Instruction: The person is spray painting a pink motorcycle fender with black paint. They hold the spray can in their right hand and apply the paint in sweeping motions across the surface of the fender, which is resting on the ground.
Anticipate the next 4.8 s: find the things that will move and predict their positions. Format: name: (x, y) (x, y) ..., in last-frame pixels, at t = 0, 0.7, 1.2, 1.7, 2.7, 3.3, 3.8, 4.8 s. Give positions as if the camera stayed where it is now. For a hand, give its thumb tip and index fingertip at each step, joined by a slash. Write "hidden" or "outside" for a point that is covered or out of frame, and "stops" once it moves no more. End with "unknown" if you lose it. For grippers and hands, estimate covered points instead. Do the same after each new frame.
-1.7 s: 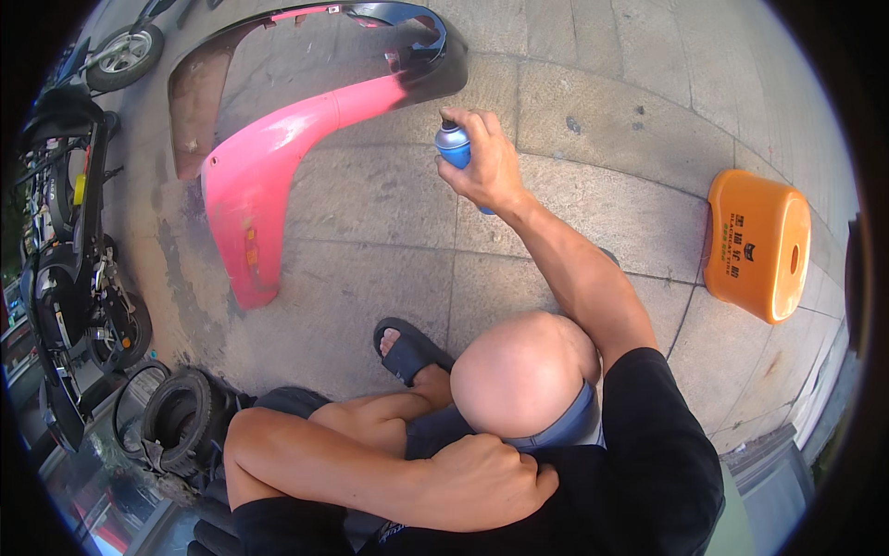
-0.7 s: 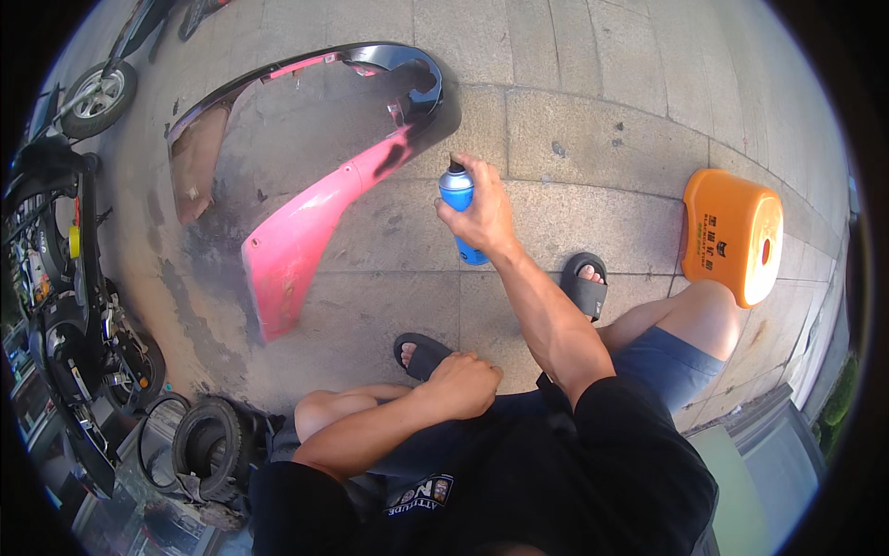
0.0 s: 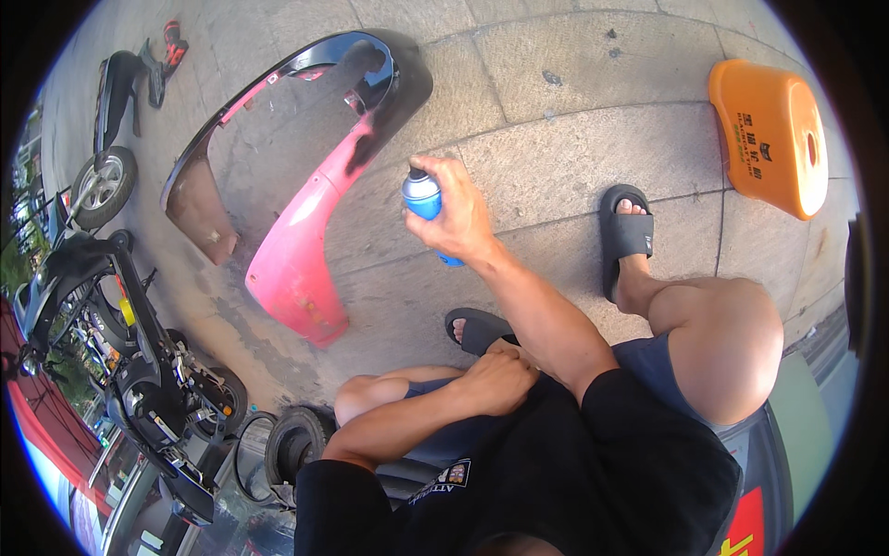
blue spray paint can: (428, 207) (423, 219) (431, 206) (420, 211) (445, 144) (441, 118) (437, 99) (398, 135)
left hand: (516, 390)/(521, 376) (512, 391)/(526, 374) (511, 395)/(519, 380) (524, 383)/(524, 374) (609, 325)/(599, 317) (601, 326)/(593, 319) (610, 333)/(604, 324) (633, 356)/(630, 345)
right hand: (411, 211)/(414, 161) (407, 224)/(413, 175) (412, 210)/(417, 161) (410, 214)/(394, 164) (441, 160)/(403, 114) (440, 136)/(396, 97) (439, 114)/(389, 84) (398, 157)/(342, 121)

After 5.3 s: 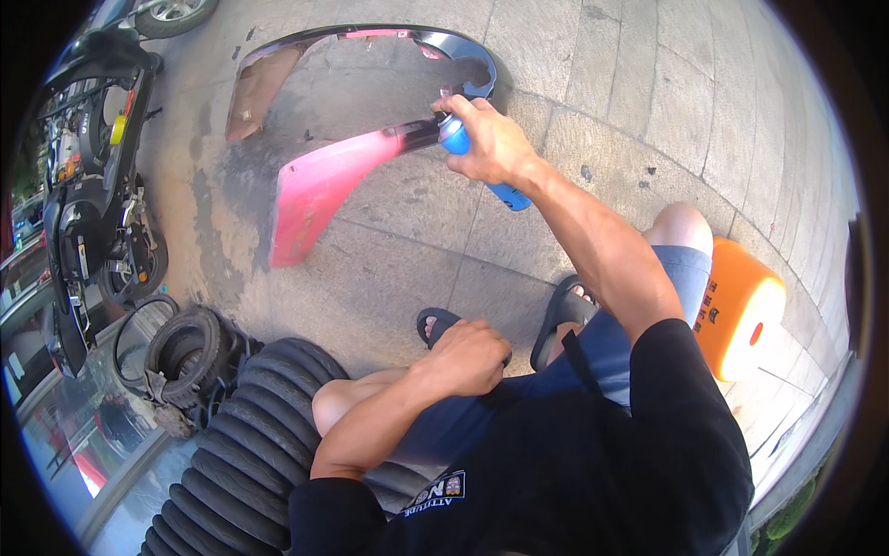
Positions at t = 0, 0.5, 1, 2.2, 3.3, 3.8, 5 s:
blue spray paint can: (461, 146) (445, 159) (437, 194) (446, 214) (452, 206) (422, 209) (442, 187)
left hand: (495, 364)/(492, 363) (484, 372)/(485, 369) (476, 380)/(476, 376) (464, 386)/(464, 380) (464, 389)/(465, 380) (463, 386)/(465, 379) (464, 377)/(476, 373)
right hand: (455, 161)/(441, 106) (434, 172)/(420, 116) (426, 199)/(421, 151) (430, 212)/(447, 168) (432, 202)/(456, 161) (408, 210)/(418, 161) (426, 188)/(430, 134)

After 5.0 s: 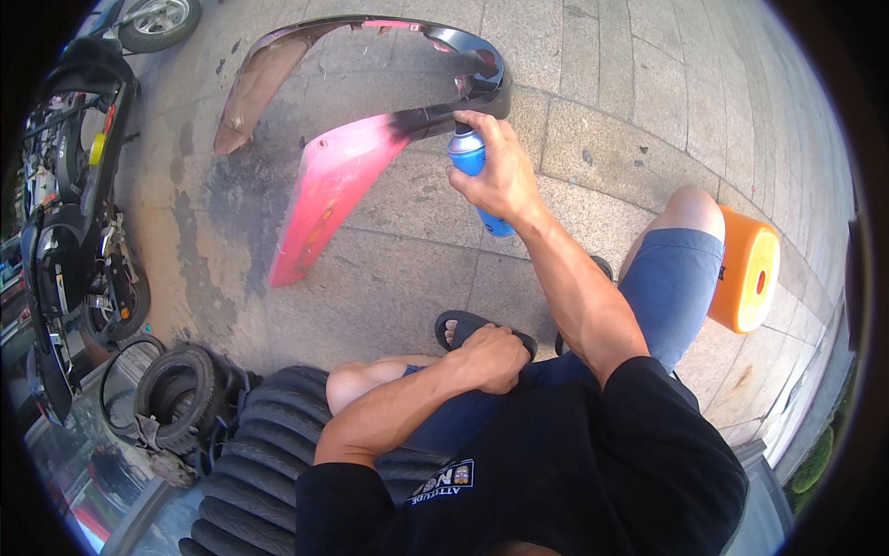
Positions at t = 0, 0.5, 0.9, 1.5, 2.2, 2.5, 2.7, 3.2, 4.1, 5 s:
blue spray paint can: (472, 167) (449, 208) (454, 207) (440, 198) (458, 167) (443, 167) (461, 165) (403, 178) (456, 166) (445, 190)
right hand: (455, 170)/(458, 114) (437, 213)/(439, 163) (439, 211)/(444, 161) (428, 206)/(425, 151) (442, 173)/(441, 115) (429, 175)/(423, 116) (443, 170)/(440, 109) (396, 186)/(375, 128) (439, 170)/(437, 110) (434, 196)/(427, 140)

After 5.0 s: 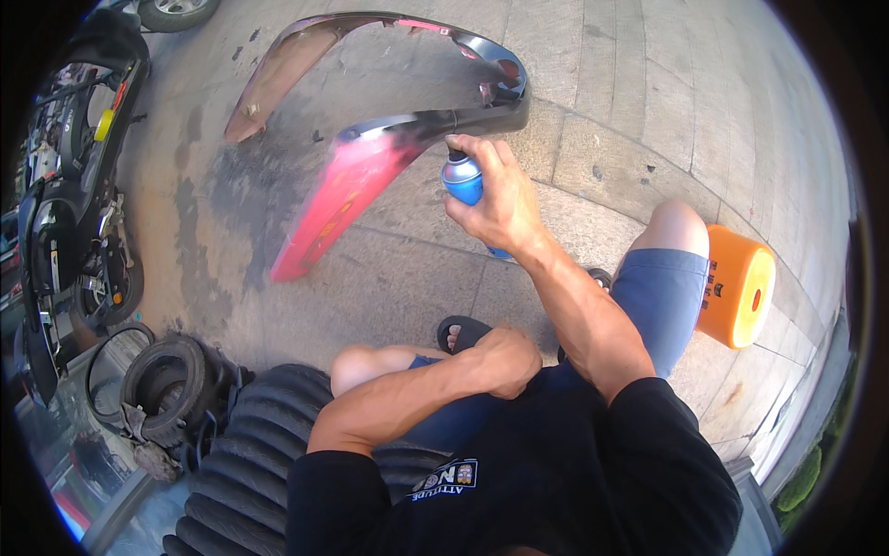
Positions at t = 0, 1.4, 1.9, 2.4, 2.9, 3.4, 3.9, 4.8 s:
blue spray paint can: (468, 192) (492, 205) (488, 191) (466, 222) (465, 208) (472, 202) (431, 227) (410, 234)
left hand: (514, 379)/(511, 372) (700, 502)/(692, 483) (685, 511)/(679, 489) (674, 507)/(671, 487) (682, 464)/(672, 449) (679, 434)/(668, 425) (682, 440)/(668, 429) (685, 440)/(671, 426)
right hand: (456, 198)/(455, 141) (471, 200)/(488, 155) (469, 185)/(482, 139) (451, 219)/(455, 178) (443, 206)/(468, 164) (453, 195)/(484, 156) (414, 228)/(428, 187) (396, 239)/(406, 196)

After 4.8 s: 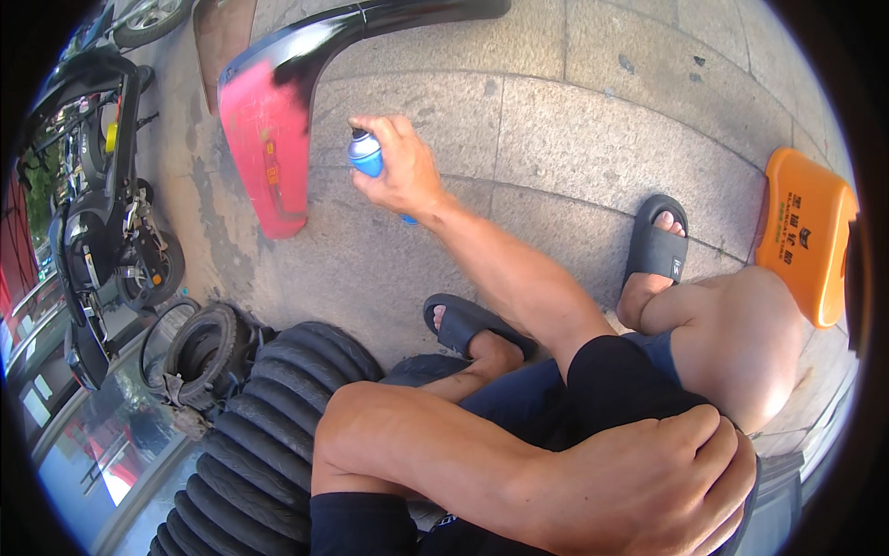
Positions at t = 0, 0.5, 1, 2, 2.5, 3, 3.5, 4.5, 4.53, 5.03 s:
blue spray paint can: (371, 164) (358, 175) (350, 174) (339, 207) (335, 207) (329, 215) (334, 207) (327, 222) (327, 221) (330, 234)
left hand: (727, 510)/(715, 480) (707, 476)/(722, 448) (573, 436)/(593, 415) (431, 442)/(442, 421) (413, 432)/(426, 416) (401, 443)/(411, 428) (391, 424)/(393, 419) (354, 420)/(365, 408) stops
right hand: (357, 173)/(355, 120) (348, 187)/(341, 140) (337, 183)/(336, 135) (333, 216)/(329, 174) (328, 218)/(324, 175) (324, 225)/(319, 184) (327, 216)/(328, 173) (320, 230)/(322, 195) (320, 230)/(323, 194) (323, 242)/(325, 205)

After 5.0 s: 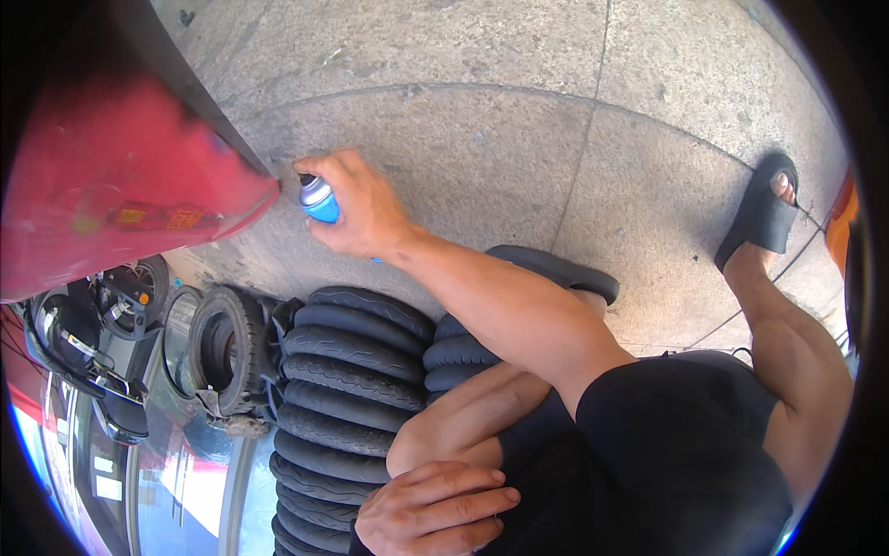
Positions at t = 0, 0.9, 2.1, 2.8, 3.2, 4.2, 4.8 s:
blue spray paint can: (324, 207) (312, 213) (326, 209) (329, 148) (337, 195) (346, 203) (355, 189)
left hand: (487, 535)/(493, 520) (464, 547)/(472, 528) (514, 554)/(519, 542) (546, 550)/(551, 537) (538, 551)/(545, 538) stops
right hand: (317, 221)/(300, 168) (311, 225)/(300, 180) (318, 222)/(303, 164) (300, 170)/(279, 67) (328, 206)/(302, 148) (329, 209)/(304, 154) (337, 201)/(317, 135)

